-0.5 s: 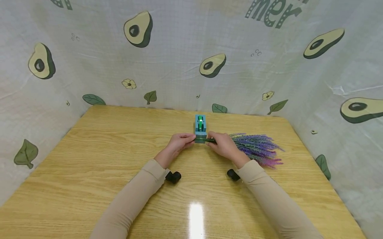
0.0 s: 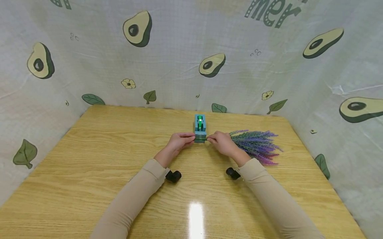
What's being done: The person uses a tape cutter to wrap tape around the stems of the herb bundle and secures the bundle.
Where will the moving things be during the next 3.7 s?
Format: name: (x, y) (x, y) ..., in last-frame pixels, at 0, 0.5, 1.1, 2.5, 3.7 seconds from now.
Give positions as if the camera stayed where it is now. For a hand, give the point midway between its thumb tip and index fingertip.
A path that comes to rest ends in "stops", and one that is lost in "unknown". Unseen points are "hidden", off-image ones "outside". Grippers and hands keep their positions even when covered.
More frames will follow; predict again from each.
purple lavender bundle: (244, 144) (244, 141) (244, 142) (251, 147) (243, 151)
left hand: (195, 137) (198, 135) (201, 134) (201, 151) (181, 145)
right hand: (208, 141) (208, 140) (208, 140) (208, 151) (204, 152)

